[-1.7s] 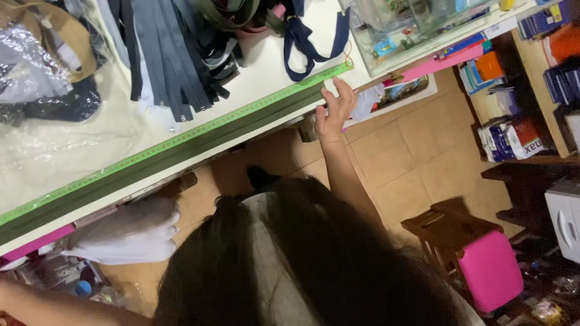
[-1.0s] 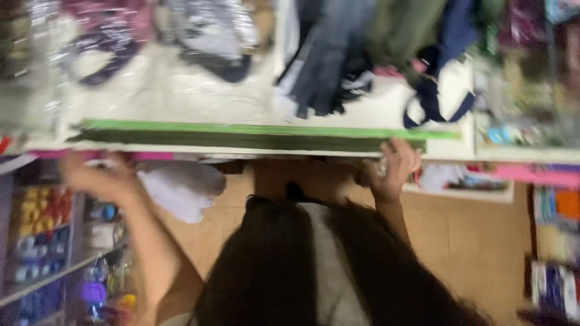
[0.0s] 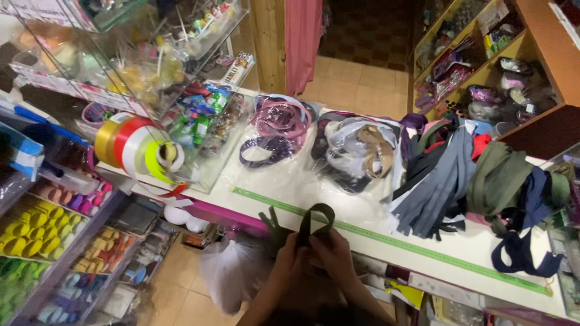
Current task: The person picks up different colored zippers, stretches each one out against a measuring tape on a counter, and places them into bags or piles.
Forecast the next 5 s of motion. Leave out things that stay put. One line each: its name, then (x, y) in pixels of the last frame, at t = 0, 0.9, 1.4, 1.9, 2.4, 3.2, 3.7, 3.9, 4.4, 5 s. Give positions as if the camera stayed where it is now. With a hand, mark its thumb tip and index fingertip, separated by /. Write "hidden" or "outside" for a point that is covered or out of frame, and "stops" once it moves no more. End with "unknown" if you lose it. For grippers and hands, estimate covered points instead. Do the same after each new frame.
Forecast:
olive green zipper: (313, 222) (247, 235) (243, 241) (268, 186) (275, 124) stops
left hand: (304, 246)/(306, 235) (230, 244)/(244, 232) (235, 219)/(245, 216) (253, 189)/(253, 171) (242, 181)/(242, 164) (279, 212)/(282, 209) (422, 250)/(433, 251) (458, 257)/(473, 259) (471, 210)/(484, 209) (459, 200)/(468, 204)
right hand: (313, 239)/(318, 239) (270, 231)/(275, 231) (246, 246)/(257, 238) (268, 191)/(273, 179) (271, 134)/(279, 123) (322, 237)/(313, 231) (496, 266)/(491, 258) (539, 270)/(537, 262) (521, 243)/(517, 236) (478, 221)/(477, 211)

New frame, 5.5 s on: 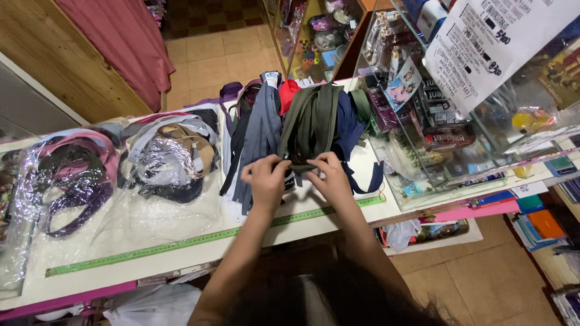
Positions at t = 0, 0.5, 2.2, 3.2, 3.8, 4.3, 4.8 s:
olive green zipper: (301, 166) (271, 190) (209, 285) (130, 307) (152, 287) (211, 254) (225, 248)
left hand: (280, 160)/(290, 162) (220, 191)/(228, 190) (88, 313)/(97, 296) (110, 311)/(101, 278) outside (41, 294)/(23, 296) (21, 315)/(16, 308)
right hand: (307, 172)/(308, 161) (329, 181)/(331, 185) unknown

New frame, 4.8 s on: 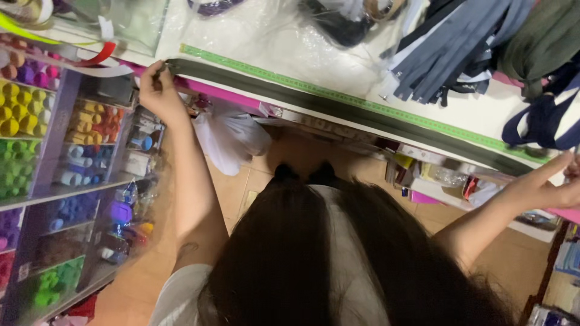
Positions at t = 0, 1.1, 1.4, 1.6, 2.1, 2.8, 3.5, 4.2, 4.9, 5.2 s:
olive green zipper: (349, 112) (246, 99) (277, 107) (307, 109) (333, 95) (356, 95) (332, 100) (341, 109) (351, 106) (353, 104)
left hand: (163, 71)/(161, 62) (197, 73)/(199, 69) (126, 51)/(124, 47) (134, 49)/(134, 47) (173, 47)/(167, 44) (398, 111)/(399, 98) (371, 99)/(371, 100) (246, 82)/(240, 93) (170, 58)/(171, 67) (172, 52)/(171, 61)
right hand: (554, 144)/(570, 149) (235, 87)/(245, 100) (306, 113)/(316, 120) (377, 135)/(392, 140) (461, 127)/(457, 132) (438, 126)/(441, 117) (408, 133)/(398, 124) (475, 143)/(467, 139) (512, 146)/(509, 143) (519, 143)/(522, 139)

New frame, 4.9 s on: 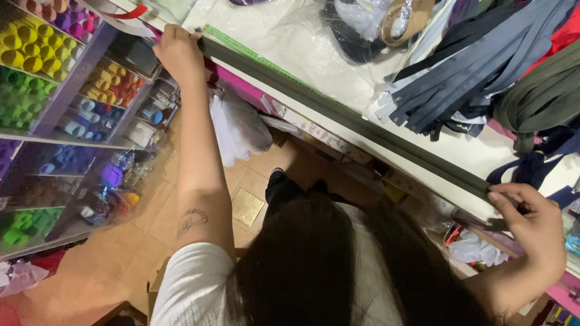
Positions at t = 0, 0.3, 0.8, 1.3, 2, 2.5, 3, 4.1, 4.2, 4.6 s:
olive green zipper: (349, 120) (352, 119) (358, 120) (363, 121) (353, 123) (372, 121) (347, 115) (330, 112) (331, 109) (340, 99)
left hand: (195, 35)/(193, 43) (199, 31)/(194, 38) (213, 36)/(209, 34) (210, 32)/(205, 27) unknown
right hand: (495, 196)/(493, 193) (504, 196)/(508, 193) (509, 196)/(514, 194) (518, 217)/(519, 204) (509, 227)/(523, 223) (512, 226)/(523, 220) (523, 225)/(532, 217) (341, 125)/(345, 119) (333, 120)/(339, 117) (357, 93)/(359, 90)

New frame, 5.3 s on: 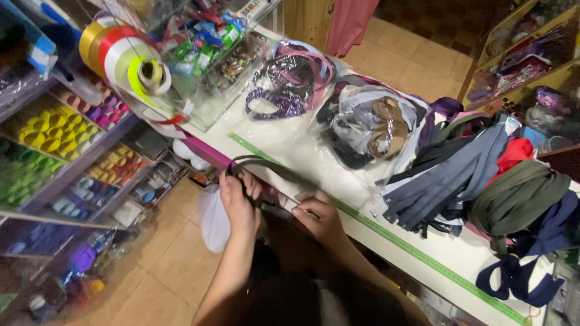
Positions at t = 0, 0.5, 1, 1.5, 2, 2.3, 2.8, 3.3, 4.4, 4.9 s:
olive green zipper: (263, 168) (231, 160) (262, 159) (263, 108) (278, 76) (273, 78) (274, 80) (276, 76) (276, 74) (263, 89)
dark purple zipper: (274, 104) (274, 104) (274, 104) (274, 104) (274, 104) (274, 104) (274, 104) (257, 109) hidden hidden
left hand: (227, 177)/(240, 178) (226, 162)/(233, 160) (239, 124)/(238, 133) (236, 114)/(247, 97) (227, 105)/(238, 92) (225, 117)/(232, 113) (233, 134)/(231, 142) (228, 135)/(233, 129) (226, 140)/(228, 125) (222, 136)/(219, 118)
right hand: (291, 213)/(291, 209) (225, 190)/(244, 148) (257, 172)/(264, 176) (256, 122)/(273, 108) (281, 70)/(300, 57) (274, 75)/(300, 70) (283, 82)/(300, 72) (259, 103)/(266, 90) (253, 113)/(265, 113) (252, 137)/(275, 142)

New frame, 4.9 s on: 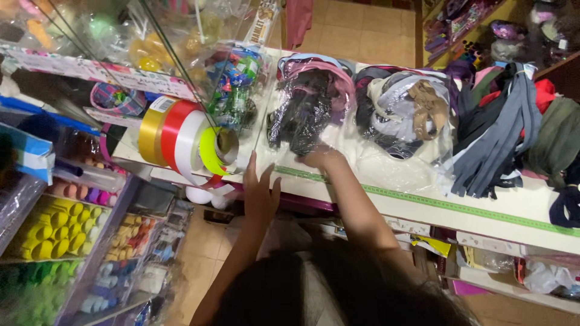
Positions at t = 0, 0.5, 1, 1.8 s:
olive green zipper: (304, 113) (304, 113) (305, 89) (311, 97)
left hand: (281, 176)/(271, 159) (273, 178)/(275, 183) (265, 182)/(272, 172) (324, 191)/(323, 185)
right hand: (294, 163)/(312, 159) (289, 174)/(286, 168) (280, 91)/(281, 93) (305, 154)/(300, 151)

